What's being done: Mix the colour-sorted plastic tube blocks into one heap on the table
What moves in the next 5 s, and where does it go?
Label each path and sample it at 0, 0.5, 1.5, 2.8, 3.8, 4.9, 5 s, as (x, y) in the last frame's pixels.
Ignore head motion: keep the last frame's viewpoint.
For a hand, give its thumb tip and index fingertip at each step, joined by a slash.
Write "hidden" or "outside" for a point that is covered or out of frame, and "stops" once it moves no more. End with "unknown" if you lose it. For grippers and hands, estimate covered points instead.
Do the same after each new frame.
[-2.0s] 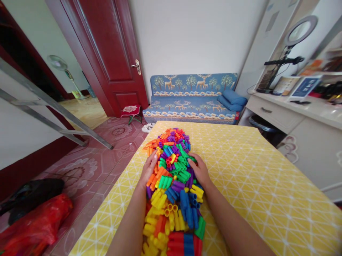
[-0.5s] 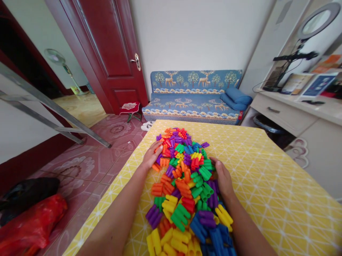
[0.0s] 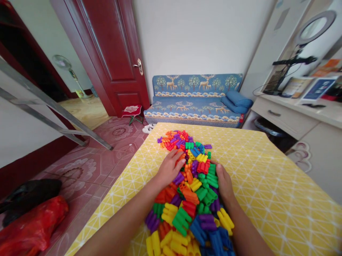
heap of colourful plastic tube blocks: (188, 191) (188, 185) (189, 182) (187, 183) (187, 209) (184, 194) (184, 195)
left hand: (184, 160)/(185, 153) (170, 135)/(169, 135) (192, 137)/(191, 133) (164, 150)/(162, 144) (158, 211)/(159, 181) (175, 182)/(173, 162) (175, 178)/(173, 164)
right hand: (219, 165)/(210, 162) (220, 164)/(210, 162) (219, 164)/(211, 163) (228, 154)/(225, 151) outside/(249, 236) (215, 169)/(220, 158) (208, 166)/(211, 156)

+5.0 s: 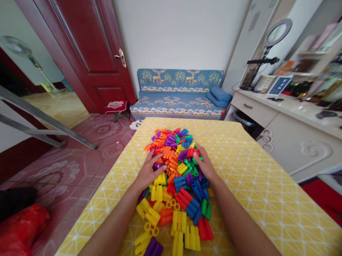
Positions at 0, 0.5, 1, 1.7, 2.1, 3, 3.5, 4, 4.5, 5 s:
heap of colourful plastic tube blocks: (174, 180) (171, 183) (172, 179) (172, 186) (174, 190) (171, 190) stops
blue plastic tube block cluster: hidden hidden hidden hidden (198, 201) (198, 201) (198, 201) (198, 201) (194, 201) (211, 194)
left hand: (165, 166)/(163, 155) (158, 163)/(156, 151) (162, 156)/(159, 144) (154, 155)/(154, 146) (167, 173)/(170, 161) (136, 166)/(141, 164) (134, 166)/(140, 165) (135, 167)/(140, 166) (135, 167)/(140, 166) (140, 168)/(144, 167)
right hand: (194, 153)/(197, 144) (180, 157)/(181, 148) (185, 144)/(187, 137) (202, 159)/(202, 150) (199, 177)/(203, 162) (206, 178)/(203, 173) (207, 177)/(203, 174) (207, 185)/(205, 185) (195, 209)/(190, 195) (216, 187)/(213, 191)

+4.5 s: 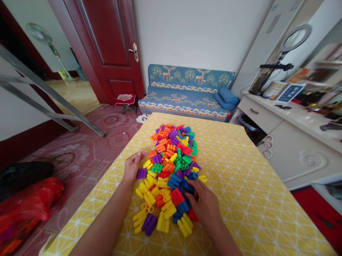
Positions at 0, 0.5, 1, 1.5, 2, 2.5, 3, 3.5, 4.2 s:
blue plastic tube block cluster: (189, 186) (203, 182) (201, 178) (192, 186) (192, 186) (192, 186) (192, 186) (195, 187) (197, 187)
right hand: (189, 193)/(186, 181) (208, 176)/(206, 180) (203, 178)/(201, 176) (188, 189)/(189, 182) (189, 189)/(189, 182) (189, 188)/(190, 181) (191, 188)/(191, 184) (193, 188)/(195, 181) (202, 186)/(199, 182)

